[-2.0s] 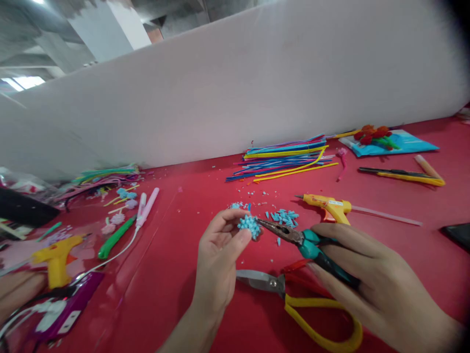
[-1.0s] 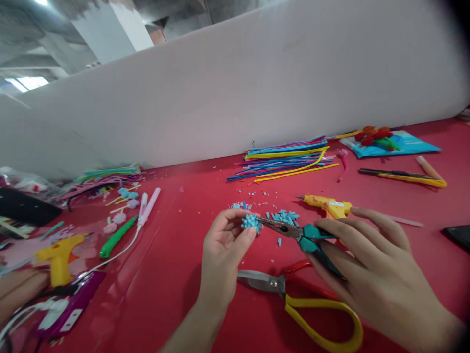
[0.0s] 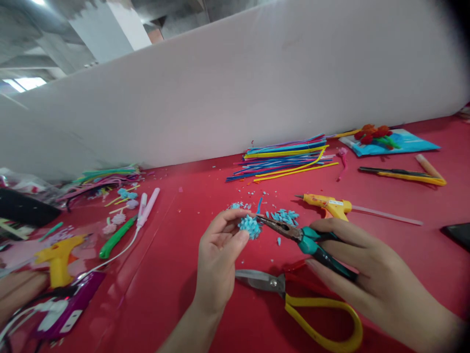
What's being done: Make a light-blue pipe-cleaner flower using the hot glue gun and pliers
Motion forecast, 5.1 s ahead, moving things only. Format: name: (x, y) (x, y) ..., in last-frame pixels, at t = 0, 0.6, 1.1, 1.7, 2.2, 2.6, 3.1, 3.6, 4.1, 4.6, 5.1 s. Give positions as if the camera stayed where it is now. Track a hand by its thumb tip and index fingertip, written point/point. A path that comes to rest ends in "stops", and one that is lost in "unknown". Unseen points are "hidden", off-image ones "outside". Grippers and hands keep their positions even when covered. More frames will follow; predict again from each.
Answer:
teal-handled needle-nose pliers: (303, 237) (306, 238) (308, 234) (304, 238) (303, 238) (304, 237) (303, 241) (303, 237) (310, 230) (307, 234) (307, 235)
left hand: (249, 230)/(248, 215) (248, 227)/(249, 217) (246, 227)/(247, 215) (245, 228)/(250, 214) (247, 230)/(252, 216) (247, 228)/(251, 216) (235, 222)/(244, 212) (245, 226)/(246, 215) (244, 223)/(247, 213) (245, 221)/(252, 211) (249, 224)/(252, 212)
right hand: (318, 255)/(316, 270) (323, 256)/(315, 252) (320, 253)/(319, 264) (317, 256)/(321, 273) (314, 260)/(319, 275) (318, 258)/(314, 260) (315, 257)/(313, 262) (317, 259)/(310, 259) (322, 252)/(318, 257) (319, 254)/(314, 260) (319, 255)/(315, 263)

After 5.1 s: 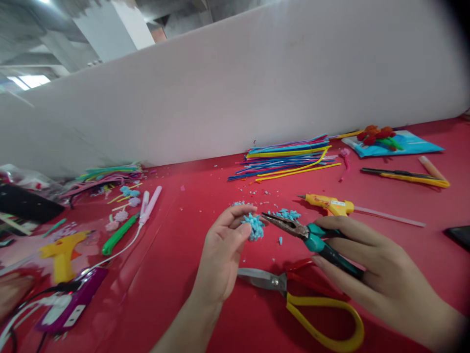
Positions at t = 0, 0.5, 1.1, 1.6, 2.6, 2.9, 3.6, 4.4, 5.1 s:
right hand: (322, 255)/(317, 262) (322, 258)/(320, 269) (324, 256)/(320, 260) (321, 255)/(317, 252) (323, 254)/(318, 262) (323, 256)/(313, 254) (322, 252)/(316, 251) (324, 255)/(320, 265) (320, 257)/(312, 257)

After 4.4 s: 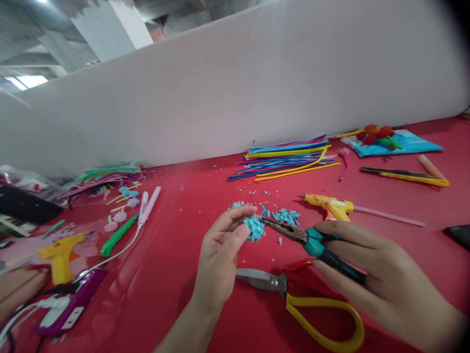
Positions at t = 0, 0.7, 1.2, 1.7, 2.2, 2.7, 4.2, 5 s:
light-blue pipe-cleaner flower with dark-blue stem: (254, 227) (254, 227) (253, 220) (252, 222) (254, 223) (256, 226) (285, 258) (266, 217)
teal-handled needle-nose pliers: (308, 238) (304, 239) (304, 233) (305, 234) (307, 234) (306, 236) (297, 225) (303, 226)
left hand: (246, 225)/(252, 212) (246, 220)/(251, 213) (254, 223)/(251, 210) (249, 223)/(248, 208) (250, 226)/(250, 210) (255, 227)/(254, 215) (295, 270)/(279, 237) (287, 230)/(290, 233)
right hand: (324, 256)/(320, 266) (320, 257)/(312, 257) (317, 252)/(313, 251) (316, 260)/(325, 273) (319, 257)/(325, 272) (323, 255)/(317, 253) (296, 257)/(292, 256) (298, 253)/(296, 259)

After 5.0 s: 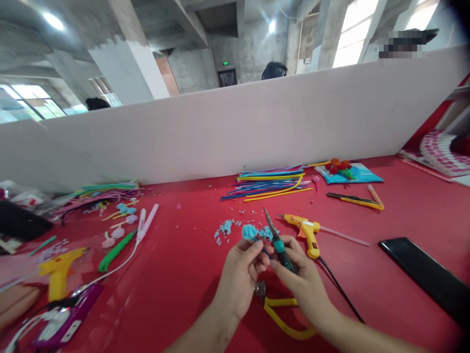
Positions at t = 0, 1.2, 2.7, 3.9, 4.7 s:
light-blue pipe-cleaner flower with dark-blue stem: (250, 233) (252, 224) (262, 237) (233, 222) (243, 225)
teal-handled needle-nose pliers: (277, 240) (283, 244) (270, 255) (264, 259) (264, 258)
yellow hot glue gun: (305, 227) (305, 227) (305, 227) (305, 227) (299, 217)
left hand: (264, 242)/(266, 245) (261, 235)/(263, 238) (263, 249)/(265, 253) (234, 228)/(237, 232) (246, 233)/(246, 236)
right hand: (272, 260)/(271, 265) (279, 258)/(277, 261) (266, 241)/(261, 231) (275, 266)/(277, 268) (299, 228)/(302, 228)

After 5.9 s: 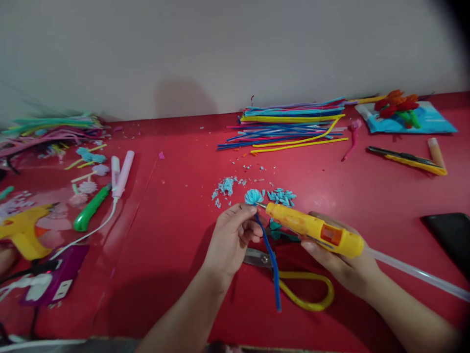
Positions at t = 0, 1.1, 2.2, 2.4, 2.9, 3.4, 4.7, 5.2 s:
light-blue pipe-cleaner flower with dark-blue stem: (254, 197) (254, 198) (250, 195) (254, 196) (245, 191) (243, 193) (261, 202) (262, 202)
yellow hot glue gun: (323, 231) (322, 229) (342, 191) (334, 182) (330, 189) stops
left hand: (257, 209)/(254, 216) (256, 209)/(255, 217) (253, 207)/(253, 211) (257, 207)/(258, 212) (249, 203)/(247, 207) (247, 204)/(248, 210) (264, 214)/(263, 220) (264, 214)/(261, 225)
right hand: (300, 239)/(305, 244) (299, 238)/(301, 244) (321, 211)/(315, 208) (324, 194)/(327, 203) (292, 203)/(294, 203) (264, 205)/(259, 210) (269, 205)/(266, 206) (276, 209)/(272, 213)

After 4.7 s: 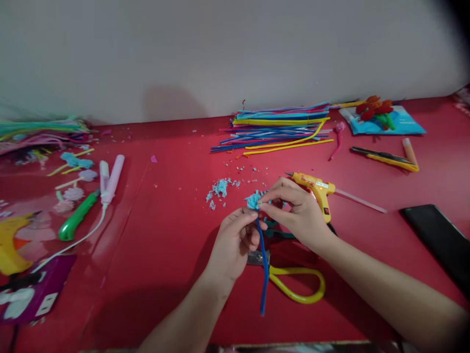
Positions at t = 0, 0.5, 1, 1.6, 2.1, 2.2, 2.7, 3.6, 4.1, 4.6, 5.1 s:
light-blue pipe-cleaner flower with dark-blue stem: (254, 202) (255, 202) (249, 206) (246, 230) (246, 230) (247, 230) (243, 226) (246, 229) (245, 216) (254, 206) (255, 208)
left hand: (257, 213)/(256, 219) (258, 214)/(255, 224) (251, 217)/(251, 220) (248, 230)/(251, 223) (247, 229)/(252, 225) (246, 230)/(253, 225) (243, 225)/(249, 216) (245, 228)/(253, 224) (247, 224)/(250, 223) (256, 218)/(252, 227) (258, 220)/(256, 229)
right hand: (261, 205)/(259, 206) (269, 208)/(264, 212) (275, 209)/(273, 208) (264, 237)/(267, 237) (263, 232)/(268, 236) (263, 231)/(269, 235) (265, 226)/(271, 238) (268, 229)/(271, 237) (270, 218)/(273, 227) (265, 213)/(263, 215) (267, 212)/(264, 217)

